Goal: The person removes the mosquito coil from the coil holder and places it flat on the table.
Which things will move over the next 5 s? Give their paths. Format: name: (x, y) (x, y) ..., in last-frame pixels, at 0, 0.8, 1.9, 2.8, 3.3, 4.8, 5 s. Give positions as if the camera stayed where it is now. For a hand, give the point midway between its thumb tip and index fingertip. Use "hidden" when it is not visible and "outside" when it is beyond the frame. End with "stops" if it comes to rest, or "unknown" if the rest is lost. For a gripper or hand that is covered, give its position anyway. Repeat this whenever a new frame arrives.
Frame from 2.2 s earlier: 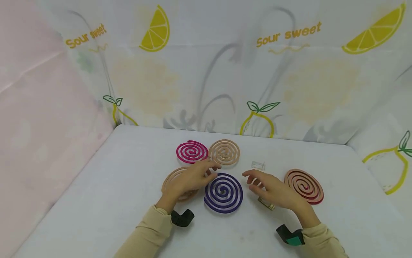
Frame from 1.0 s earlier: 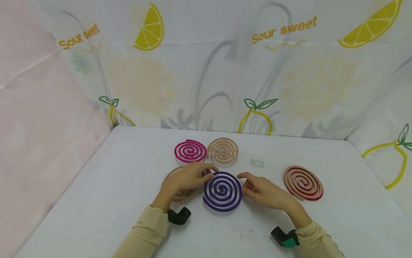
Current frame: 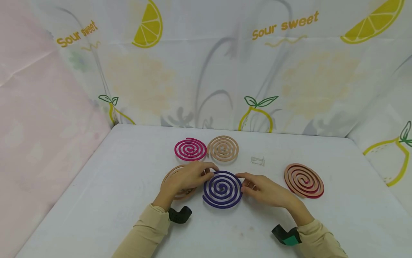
purple mosquito coil: (222, 189) (222, 187) (230, 183) (238, 180) (243, 181) (252, 171) (255, 168)
left hand: (212, 175) (212, 173) (217, 168) (224, 170) (227, 174) (236, 162) (239, 159)
right hand: (235, 184) (235, 182) (240, 176) (246, 173) (249, 173) (260, 161) (262, 159)

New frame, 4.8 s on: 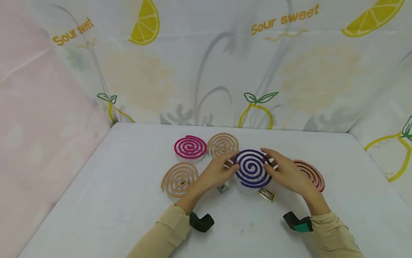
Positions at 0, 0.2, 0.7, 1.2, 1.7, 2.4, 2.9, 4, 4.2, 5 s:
purple mosquito coil: (252, 168) (255, 166) (265, 163) (270, 162) (275, 162) (286, 161) (294, 162) (300, 166) (302, 168) (306, 174)
left hand: (236, 160) (239, 157) (248, 154) (252, 152) (256, 152) (266, 152) (272, 154) (280, 158) (281, 160) (286, 167)
right hand: (260, 159) (262, 157) (271, 154) (278, 153) (286, 153) (298, 151) (305, 150) (310, 155) (310, 157) (313, 165)

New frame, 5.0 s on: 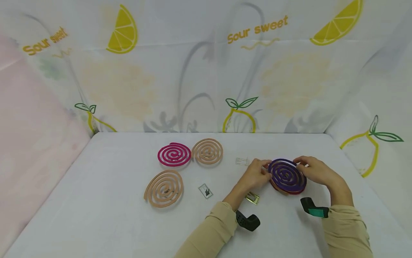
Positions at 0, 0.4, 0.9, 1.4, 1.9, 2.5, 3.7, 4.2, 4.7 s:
left hand: (268, 169) (268, 171) (269, 171) (268, 171) (268, 171) (268, 171) (250, 158) (233, 152) (219, 146)
right hand: (293, 165) (292, 168) (292, 168) (291, 169) (291, 169) (290, 167) (262, 155) (250, 155) (238, 153)

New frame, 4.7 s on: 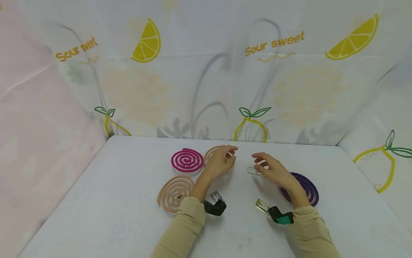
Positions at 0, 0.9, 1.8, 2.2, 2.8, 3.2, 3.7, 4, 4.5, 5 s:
tan mosquito coil: (217, 156) (217, 156) (220, 159) (221, 158) (221, 158) (220, 157) (221, 156) (223, 157) (225, 158) (228, 160)
left hand: (233, 153) (211, 148) stops
right hand: (251, 161) (231, 157) (230, 159) (231, 158) (230, 159) (230, 158) (231, 157) (232, 156) (235, 156) (237, 156)

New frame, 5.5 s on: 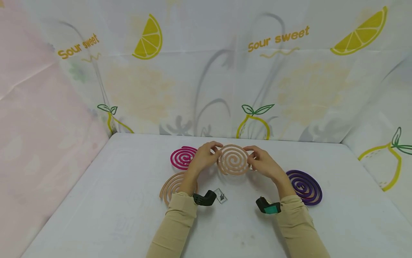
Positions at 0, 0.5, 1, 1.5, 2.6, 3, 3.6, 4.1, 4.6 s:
tan mosquito coil: (233, 159) (237, 162) (240, 162) (245, 162) (257, 164) (261, 165) (268, 167) (272, 168) (280, 169)
left hand: (219, 150) (222, 152) (224, 153) (227, 155) (239, 159) (242, 160) (250, 164) (254, 165) (261, 166)
right hand: (242, 155) (245, 156) (248, 156) (253, 155) (265, 156) (268, 156) (276, 158) (280, 157) (286, 159)

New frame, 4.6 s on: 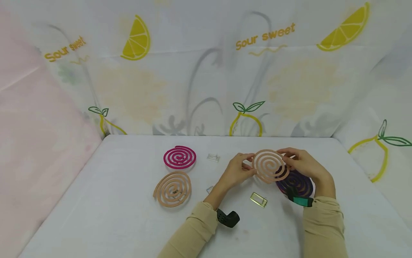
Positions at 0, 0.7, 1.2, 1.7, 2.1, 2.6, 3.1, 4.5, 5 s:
tan mosquito coil: (271, 166) (283, 171) (289, 176) (292, 178) stops
left hand: (252, 163) (262, 167) (268, 171) (273, 175) (273, 177) (273, 178) (273, 178) (244, 177) (213, 176)
right hand: (277, 155) (286, 160) (292, 163) (294, 163) (296, 164) (295, 163) (294, 163) (264, 156) (244, 159)

